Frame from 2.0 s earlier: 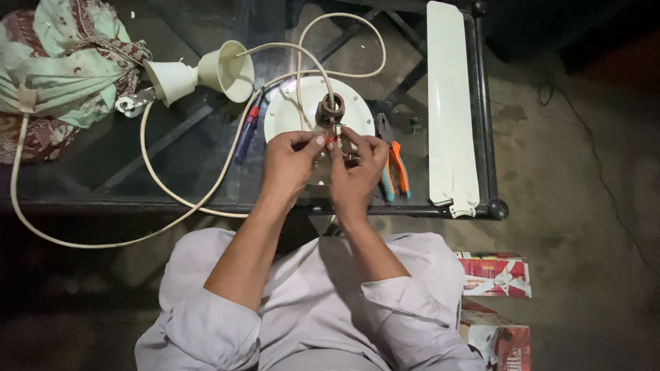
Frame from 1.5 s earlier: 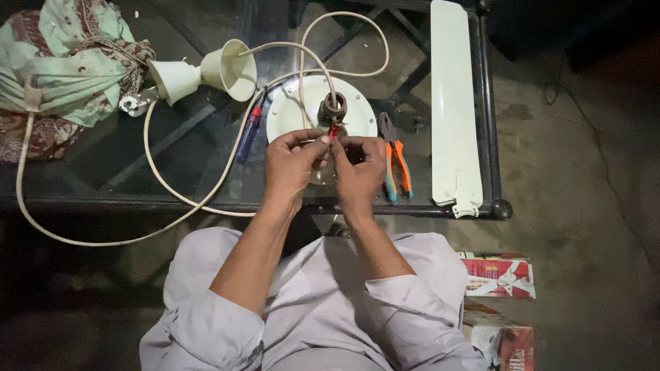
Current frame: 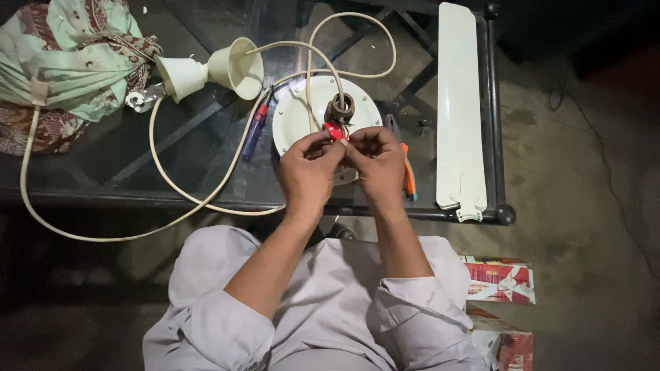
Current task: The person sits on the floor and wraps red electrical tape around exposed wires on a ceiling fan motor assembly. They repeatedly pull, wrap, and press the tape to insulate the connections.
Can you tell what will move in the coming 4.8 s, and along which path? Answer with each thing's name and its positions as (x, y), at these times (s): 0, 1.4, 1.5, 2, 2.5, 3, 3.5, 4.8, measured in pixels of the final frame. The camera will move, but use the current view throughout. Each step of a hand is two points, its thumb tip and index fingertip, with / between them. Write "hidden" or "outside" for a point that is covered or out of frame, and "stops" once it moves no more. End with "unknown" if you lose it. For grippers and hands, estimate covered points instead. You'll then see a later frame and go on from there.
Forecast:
red electrical tape roll: (334, 130) (339, 131) (344, 126) (365, 134) (351, 146) (343, 147) (339, 141) (338, 143)
white power cable with exposed wire ends: (343, 139) (327, 148) (330, 146) (339, 142) (336, 141) (337, 140) (342, 135) (340, 135)
left hand: (341, 144)/(332, 138) (343, 144)/(311, 140) (343, 146)/(314, 140) (342, 147)/(316, 138) (332, 144)/(311, 136) (330, 141)/(318, 134) (340, 145)/(334, 136) (330, 137)/(329, 136)
right hand: (344, 142)/(354, 138) (343, 128)/(350, 109) (347, 126)/(350, 108) (370, 136)/(374, 130) (358, 140)/(358, 152) (348, 143)/(343, 144) (347, 141)/(343, 142) (345, 146)/(343, 148)

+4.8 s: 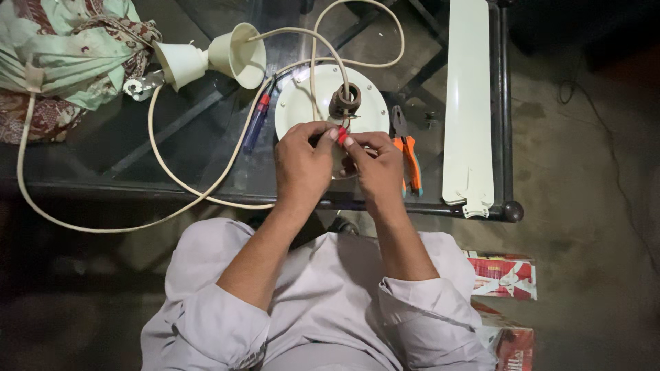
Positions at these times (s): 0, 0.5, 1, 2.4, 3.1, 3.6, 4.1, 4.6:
red electrical tape roll: (341, 136) (334, 125) (332, 118) (337, 113) (351, 123) (349, 147) (344, 149) (340, 142)
left hand: (333, 130)/(332, 129) (336, 131)/(332, 127) (335, 131)/(327, 120) (334, 132)/(319, 124) (331, 133)/(335, 123) (333, 134)/(333, 127) (333, 136)/(330, 132) (331, 134)/(333, 127)
right hand: (348, 140)/(346, 141) (349, 136)/(360, 131) (349, 136)/(375, 126) (335, 124)/(349, 121) (357, 125)/(353, 135) (359, 147)/(357, 154) (352, 150)/(346, 149) (341, 151)/(347, 133)

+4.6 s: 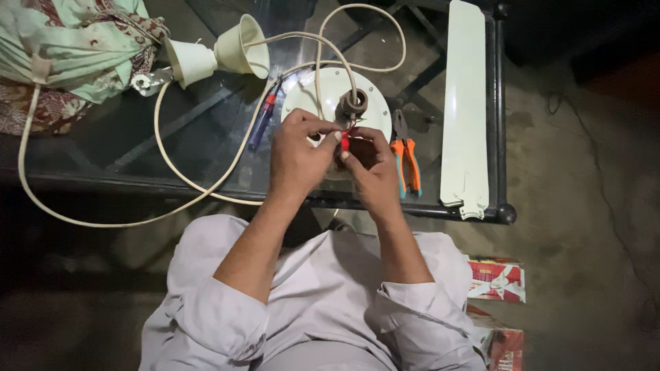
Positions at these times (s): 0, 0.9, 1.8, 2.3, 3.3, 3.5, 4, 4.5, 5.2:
red electrical tape roll: (343, 143) (341, 130) (324, 127) (323, 122) (341, 130) (340, 121) (347, 127) (333, 139) (327, 129)
white power cable with exposed wire ends: (344, 131) (342, 125) (338, 126) (339, 129) (348, 123) (350, 123) (354, 121) (342, 124) (340, 124)
left hand: (335, 135)/(337, 128) (330, 134)/(335, 121) (313, 122)/(318, 109) (310, 114)/(313, 103) (332, 128)/(348, 114) (334, 118)/(334, 94) (348, 125)/(344, 112) (342, 151)/(326, 145) (330, 146)/(324, 137)
right hand: (344, 153)/(351, 135) (344, 138)/(351, 123) (343, 137)/(338, 122) (343, 140)/(339, 127) (346, 134)/(343, 120) (345, 135)/(341, 121) (346, 133)/(345, 120) (338, 135)/(340, 121) (344, 132)/(342, 120)

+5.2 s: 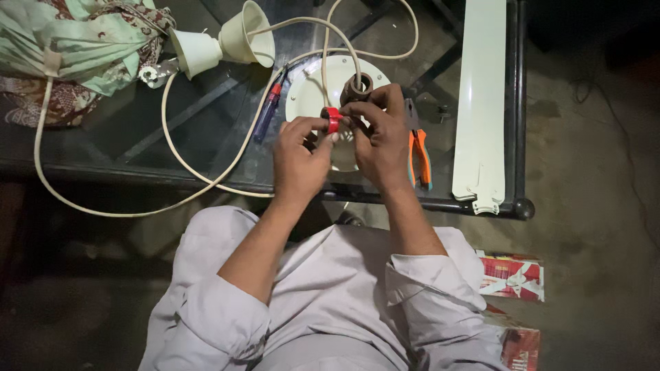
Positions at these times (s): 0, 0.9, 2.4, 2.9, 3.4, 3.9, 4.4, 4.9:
red electrical tape roll: (331, 120) (333, 102) (340, 89) (343, 94) (349, 103) (355, 119) (343, 126) (338, 126)
left hand: (334, 137)/(328, 128) (333, 122)/(329, 104) (340, 119)/(325, 102) (338, 114)/(326, 100) (334, 114)/(326, 100) (330, 131)/(335, 118) (324, 126)/(330, 115) (323, 126)/(329, 115)
right hand: (348, 122)/(346, 109) (351, 125)/(344, 109) (332, 101)/(350, 103) (334, 101)/(346, 107) (352, 116)/(358, 114) (355, 125)/(357, 127) (353, 131)/(357, 132) (346, 133)/(349, 135)

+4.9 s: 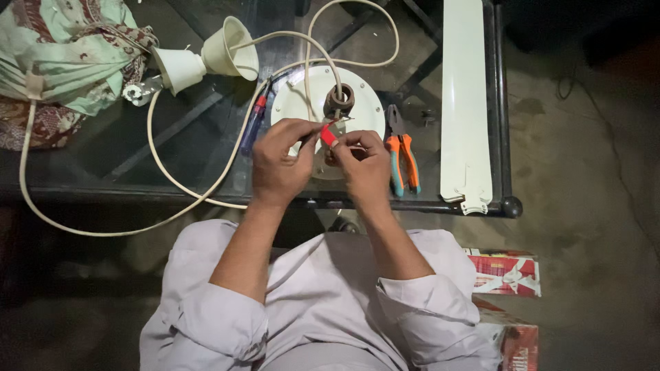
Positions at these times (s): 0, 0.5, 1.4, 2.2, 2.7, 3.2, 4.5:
red electrical tape roll: (328, 136) (325, 134) (327, 134) (330, 139) (337, 144) (344, 149) (342, 154)
left hand: (312, 137)/(317, 126) (303, 137)/(313, 122) (319, 129)/(317, 123) (329, 126)/(322, 126) (330, 125)/(320, 127) (335, 130)/(329, 138) (333, 126)/(323, 127)
right hand: (336, 142)/(339, 144) (332, 143)/(337, 143) (327, 143)/(330, 141) (328, 141)/(330, 147) (332, 136)/(337, 149) (333, 141)/(338, 146) (333, 151)/(345, 157)

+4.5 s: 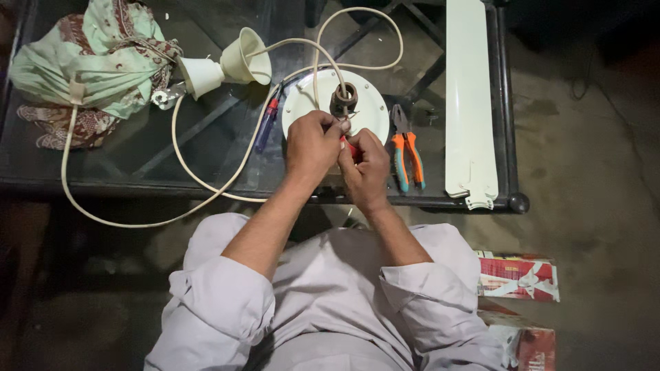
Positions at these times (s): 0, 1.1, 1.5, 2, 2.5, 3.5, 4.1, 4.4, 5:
red electrical tape roll: (350, 148) (390, 138) (370, 135) (352, 124) (350, 123) (352, 122) (351, 122) (364, 125) (372, 107)
white power cable with exposed wire ends: (343, 126) (331, 122) (332, 121) (330, 130) (320, 144) (332, 132) (335, 129) (335, 125) (347, 121)
left hand: (342, 124)/(333, 125) (338, 128)/(334, 120) (331, 136)/(325, 129) (329, 137)/(324, 134) (314, 150)/(326, 162) (327, 132)/(330, 137) (331, 140)/(329, 127) (327, 139)/(325, 118) (344, 134)/(341, 120)
right hand: (341, 146)/(352, 151) (391, 144)/(389, 155) (366, 134)/(367, 146) (338, 126)/(345, 123) (335, 125)/(345, 125) (338, 126)/(348, 126) (337, 125)/(346, 126) (350, 126)/(357, 129) (357, 115)/(369, 106)

